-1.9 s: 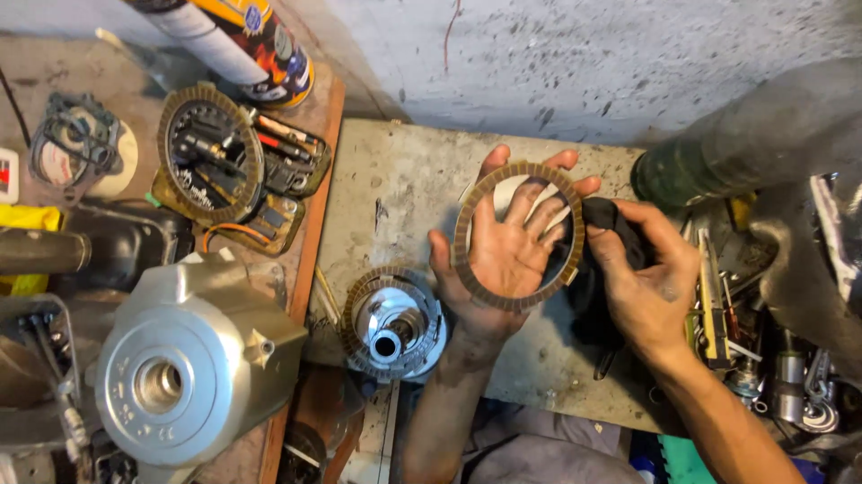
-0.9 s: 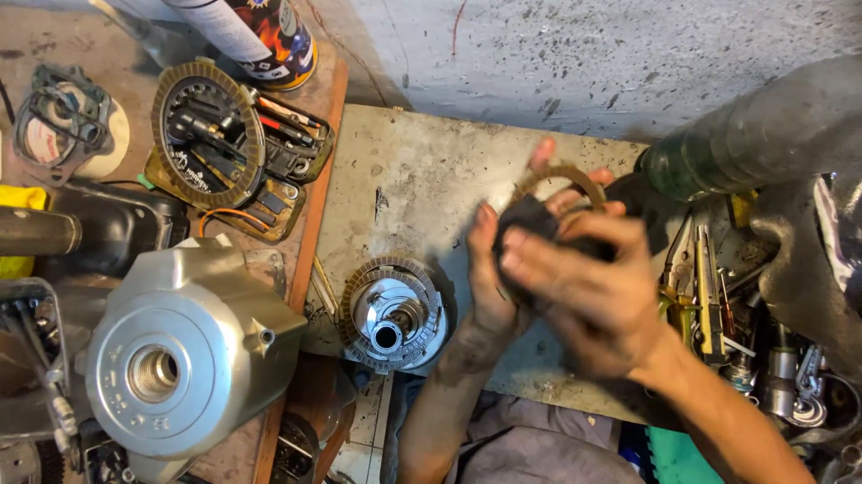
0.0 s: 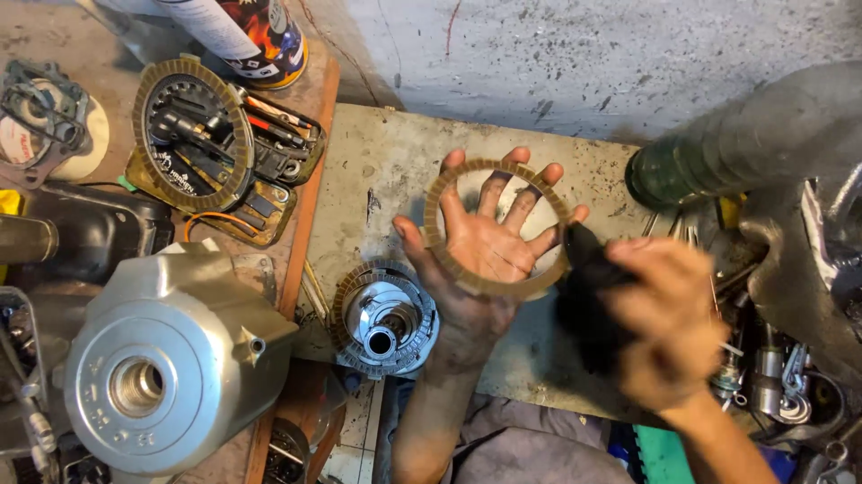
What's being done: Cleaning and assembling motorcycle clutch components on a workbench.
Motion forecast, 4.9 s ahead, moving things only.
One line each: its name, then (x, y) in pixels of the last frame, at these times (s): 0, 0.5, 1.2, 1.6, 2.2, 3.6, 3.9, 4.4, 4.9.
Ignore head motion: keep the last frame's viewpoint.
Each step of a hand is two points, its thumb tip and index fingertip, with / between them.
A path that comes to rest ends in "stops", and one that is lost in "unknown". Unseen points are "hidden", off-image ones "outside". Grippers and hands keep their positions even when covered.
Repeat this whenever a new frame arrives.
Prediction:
brown clutch friction ring: (498, 229) (531, 278) (538, 248) (557, 230) (528, 220) (520, 258) (535, 244) (491, 241) (461, 186)
black cleaning cloth: (595, 296) (591, 282) (572, 199) (584, 240) (571, 226) (571, 228) (552, 280) (571, 287) (571, 287)
left hand: (398, 225)/(466, 151) (447, 272)/(498, 166) (464, 245)/(541, 169) (473, 206)/(565, 163) (450, 181)/(534, 141) (442, 266)/(511, 179) (454, 245)/(526, 173) (386, 238)/(464, 155) (414, 222)/(474, 188)
right hand: (659, 289)/(649, 268) (605, 251)/(595, 238) (548, 258)/(565, 204) (523, 310)/(505, 267) (527, 330)/(497, 286) (545, 271)/(555, 207) (510, 378)/(514, 330) (620, 268)/(655, 231) (528, 204)/(555, 199)

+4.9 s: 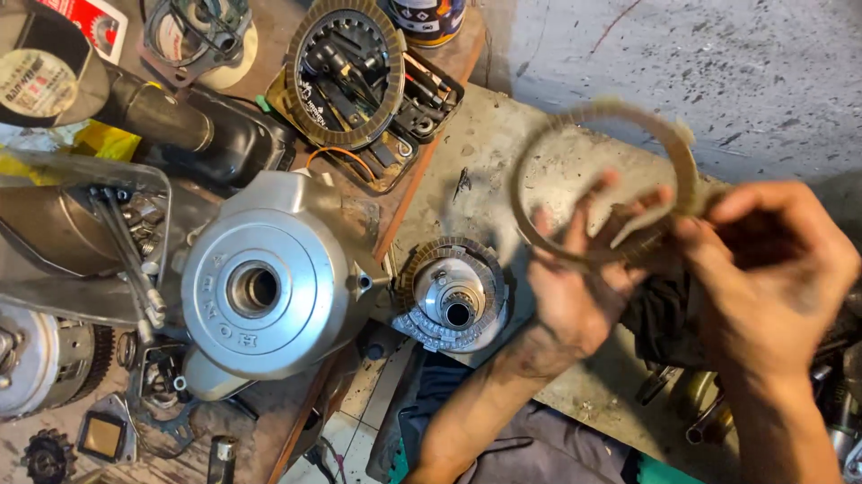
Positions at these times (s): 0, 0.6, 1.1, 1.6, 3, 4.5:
brown clutch friction ring: (603, 184) (348, 73) stops
brown clutch friction ring: (450, 284) (450, 284) (445, 278) (460, 299) (672, 252) (636, 266)
black cleaning cloth: (663, 312) (663, 312) (663, 312) (663, 312) (716, 345) (773, 288)
left hand: (533, 208)/(610, 190) (622, 228)/(641, 238) (621, 235)/(641, 244) (619, 232)/(636, 240) (615, 222)/(683, 153) (582, 242)/(660, 190)
right hand: (681, 220)/(716, 223) (444, 182)/(456, 175) (504, 274)/(490, 233) (508, 314)/(511, 293) (694, 341)/(713, 328) (798, 249)/(808, 240)

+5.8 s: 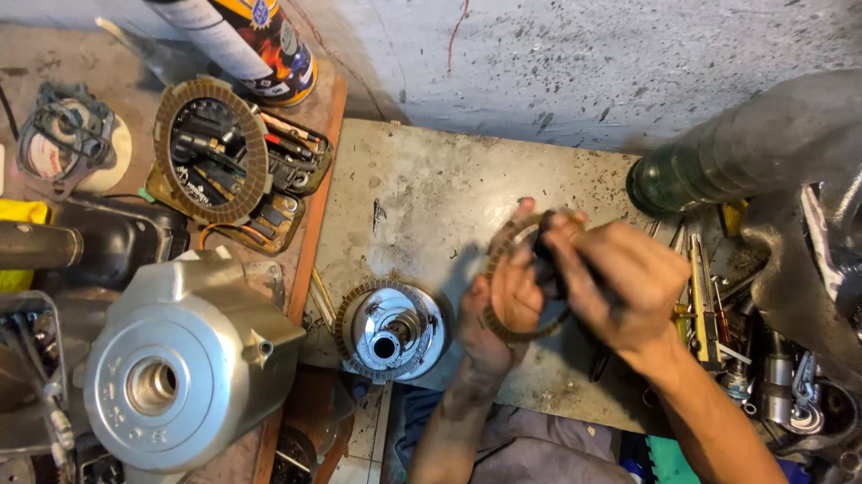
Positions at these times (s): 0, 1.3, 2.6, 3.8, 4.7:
brown clutch friction ring: (532, 276) (506, 233) (538, 242) (494, 242) (538, 243)
black cleaning cloth: (552, 255) (599, 250) (542, 308) (555, 279) (579, 313)
left hand: (479, 281)/(531, 203) (420, 220)/(475, 147) (482, 249)/(544, 180) (425, 281)/(454, 188) (422, 268)/(485, 177)
right hand: (558, 240)/(562, 227) (614, 280)/(619, 280) (517, 299)/(532, 279) (545, 293)/(544, 266) (620, 262)/(605, 266)

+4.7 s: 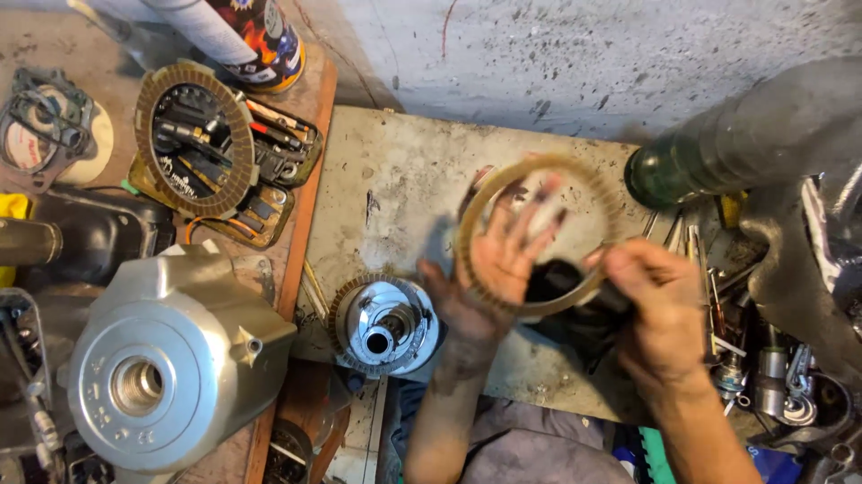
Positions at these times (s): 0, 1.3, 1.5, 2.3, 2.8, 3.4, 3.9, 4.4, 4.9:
brown clutch friction ring: (537, 235) (534, 256) (534, 251) (527, 235) (465, 227) (494, 241) (470, 238) (532, 254) (501, 239)
black cleaning cloth: (579, 307) (549, 237) (568, 223) (558, 274) (578, 303) (540, 272) (543, 248) (573, 222) (537, 201)
left hand: (418, 263)/(484, 167) (480, 253)/(543, 178) (474, 266)/(523, 180) (447, 200)/(530, 152) (375, 275)/(401, 155) (398, 294)/(449, 177) (371, 283)/(407, 165) (455, 255)/(540, 182) (400, 220)/(487, 150)
right hand: (622, 255)/(606, 259) (530, 280)/(578, 189) (539, 258)/(602, 173) (518, 369)/(506, 304) (527, 406)/(529, 329) (515, 336)/(573, 231) (531, 364)/(568, 254) (539, 316)/(577, 195) (662, 284)/(677, 252)

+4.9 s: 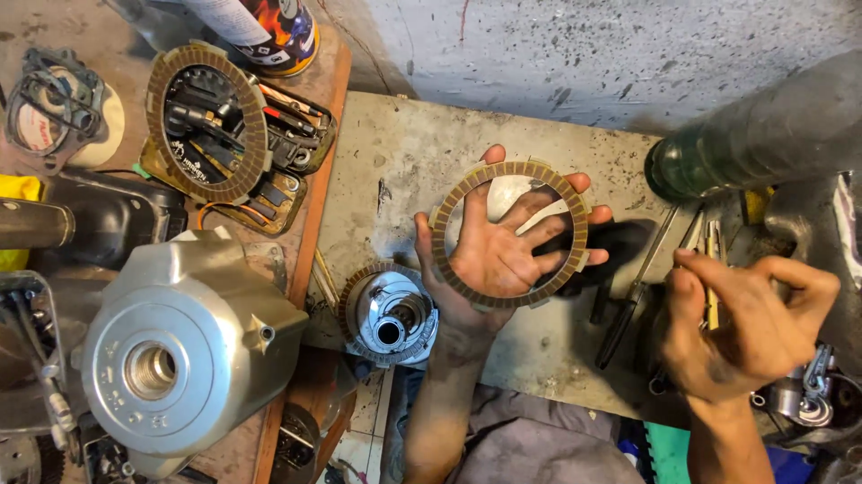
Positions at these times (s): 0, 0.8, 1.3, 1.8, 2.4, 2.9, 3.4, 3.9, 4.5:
brown clutch friction ring: (510, 234) (199, 125) (204, 119) stops
brown clutch friction ring: (385, 311) (385, 311) (385, 311) (380, 300) (530, 224) (515, 221) (544, 233) (550, 237) (530, 233)
black cleaning cloth: (603, 251) (603, 251) (603, 251) (603, 251) (603, 251) (602, 240) (524, 251) (534, 268) (524, 285)
left hand: (411, 214)/(501, 142) (504, 237)/(559, 237) (550, 223)/(575, 228) (543, 227)/(568, 228) (428, 222)/(508, 153) (441, 229)/(491, 146) (465, 231)/(522, 169) (488, 228)/(550, 175) (465, 211)/(526, 161)
right hand: (678, 284)/(695, 251) (230, 138)/(237, 105) (407, 366)/(353, 279) (401, 362)/(379, 256) (546, 300)/(613, 179) (618, 233)/(634, 224) (533, 285)/(526, 259) (507, 270)/(517, 253) (528, 308)/(521, 286)

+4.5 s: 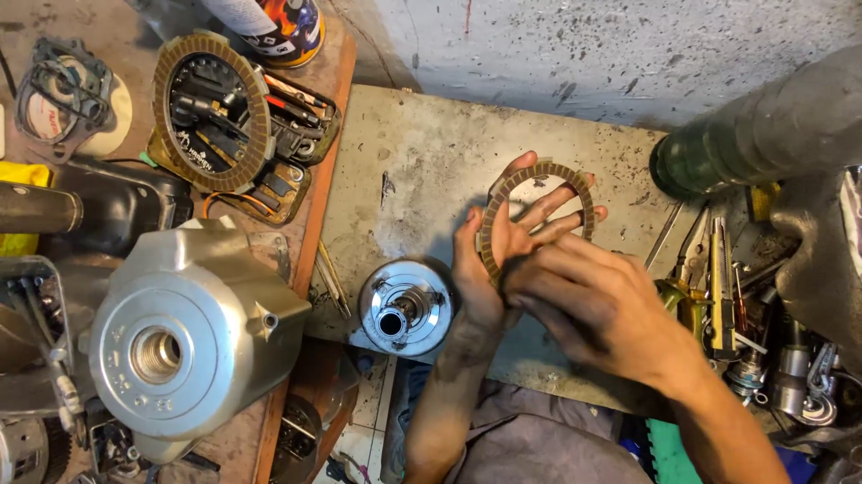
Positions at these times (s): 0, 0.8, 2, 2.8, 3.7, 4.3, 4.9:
brown clutch friction ring: (536, 229) (494, 213) (478, 218) (540, 246) (553, 235) (545, 245) (547, 274)
black cleaning cloth: (528, 280) (527, 267) (638, 256) (611, 217) (598, 240) (607, 237) (593, 249)
left hand: (471, 204)/(533, 155) (447, 249)/(457, 157) (389, 248)/(406, 155) (464, 270)/(513, 183) (483, 259)/(546, 188) (546, 312)/(523, 189) (456, 263)/(566, 176)
right hand: (532, 302)/(525, 281) (509, 341)/(520, 309) (613, 382)/(670, 331) (569, 306)/(616, 209) (522, 334)/(507, 290) (655, 314)/(662, 227) (612, 247)/(623, 202)

